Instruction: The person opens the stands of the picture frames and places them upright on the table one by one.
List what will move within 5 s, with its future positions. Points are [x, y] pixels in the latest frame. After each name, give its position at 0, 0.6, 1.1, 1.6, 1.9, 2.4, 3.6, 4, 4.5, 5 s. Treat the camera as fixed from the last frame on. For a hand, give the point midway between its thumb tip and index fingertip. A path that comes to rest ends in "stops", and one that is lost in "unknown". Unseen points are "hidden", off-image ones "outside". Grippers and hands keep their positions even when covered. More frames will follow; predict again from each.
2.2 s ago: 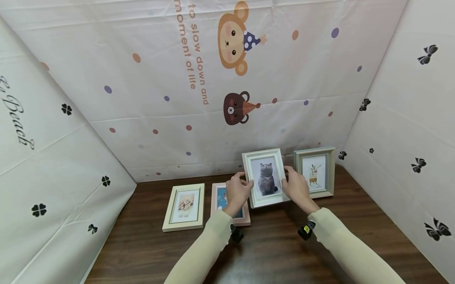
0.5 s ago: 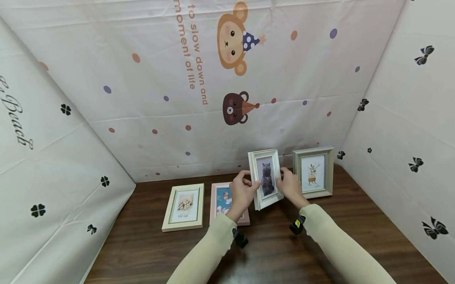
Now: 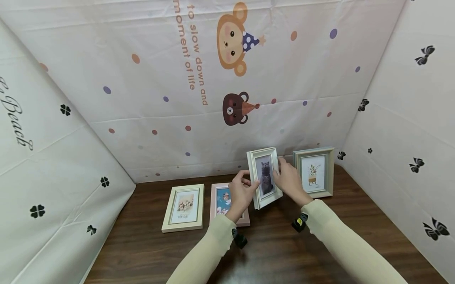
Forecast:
left hand: [258, 178] [258, 178] [258, 178] [258, 178] [258, 178] [258, 179] [260, 182] [265, 185] [268, 187] [269, 188]
right hand: [279, 164] [263, 156] [255, 155] [252, 157] [252, 158] [252, 158] [260, 157] [263, 157] [268, 159] [267, 160]

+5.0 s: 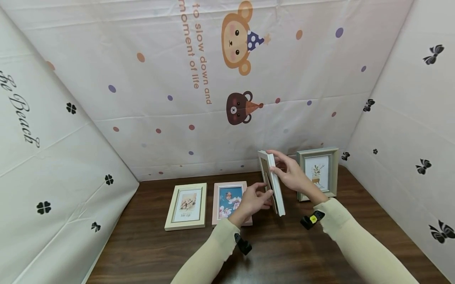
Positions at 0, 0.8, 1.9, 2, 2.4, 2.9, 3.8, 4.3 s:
left hand: [272, 188] [267, 186] [262, 181] [263, 178] [270, 174] [277, 184] [277, 189] [268, 187]
right hand: [270, 160] [271, 156] [270, 152] [270, 152] [269, 153] [266, 156] [266, 158] [286, 163]

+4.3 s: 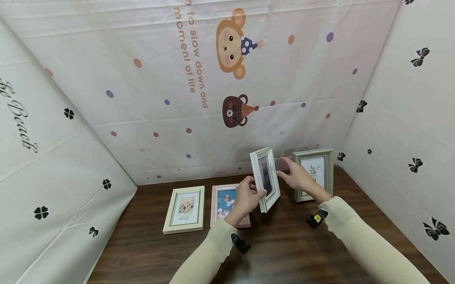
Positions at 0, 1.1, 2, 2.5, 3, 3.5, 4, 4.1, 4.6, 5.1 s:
left hand: [265, 188] [257, 192] [258, 187] [258, 189] [257, 189] [258, 188] [258, 188] [258, 188] [256, 185] [239, 183]
right hand: [282, 164] [287, 179] [293, 180] [294, 182] [294, 183] [294, 182] [294, 180] [293, 180] [295, 179] [284, 179]

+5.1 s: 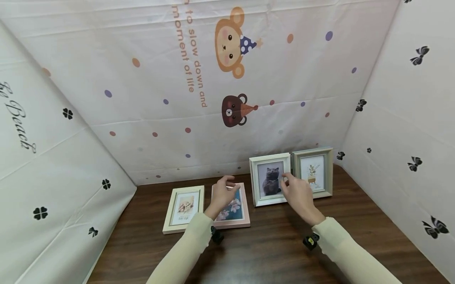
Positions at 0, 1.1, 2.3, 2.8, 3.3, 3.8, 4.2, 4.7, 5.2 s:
left hand: [239, 183] [195, 190] [213, 196] [217, 209] stops
right hand: [283, 179] [246, 189] [239, 200] [239, 203] [239, 209] [239, 209] [239, 209] [239, 210] [239, 205]

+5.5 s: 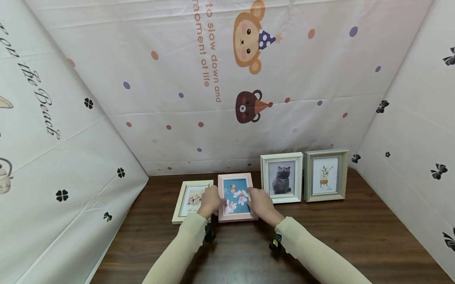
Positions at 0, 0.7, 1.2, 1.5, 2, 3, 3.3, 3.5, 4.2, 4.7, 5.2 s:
pink picture frame with blue floral photo: [236, 197] [234, 183] [233, 178] stops
left hand: [224, 201] [220, 187] [218, 182] [218, 182] [219, 183] [217, 185] [217, 186] [218, 186] [221, 187] stops
right hand: [248, 198] [251, 181] [251, 177] [250, 177] [251, 177] [248, 178] [246, 177] [246, 176] stops

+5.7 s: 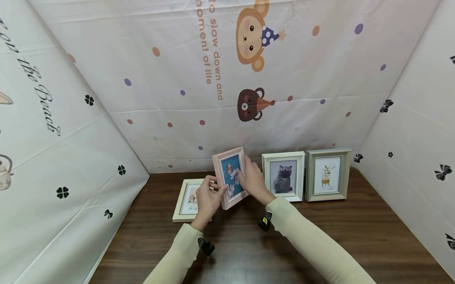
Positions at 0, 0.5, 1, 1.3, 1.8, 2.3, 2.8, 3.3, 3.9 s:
left hand: [224, 185] [226, 185] [228, 185] [229, 185] [229, 186] [230, 186] [232, 184] [226, 182] [233, 186]
right hand: [242, 163] [234, 157] [226, 158] [224, 159] [223, 160] [223, 160] [226, 159] [230, 159] [235, 160]

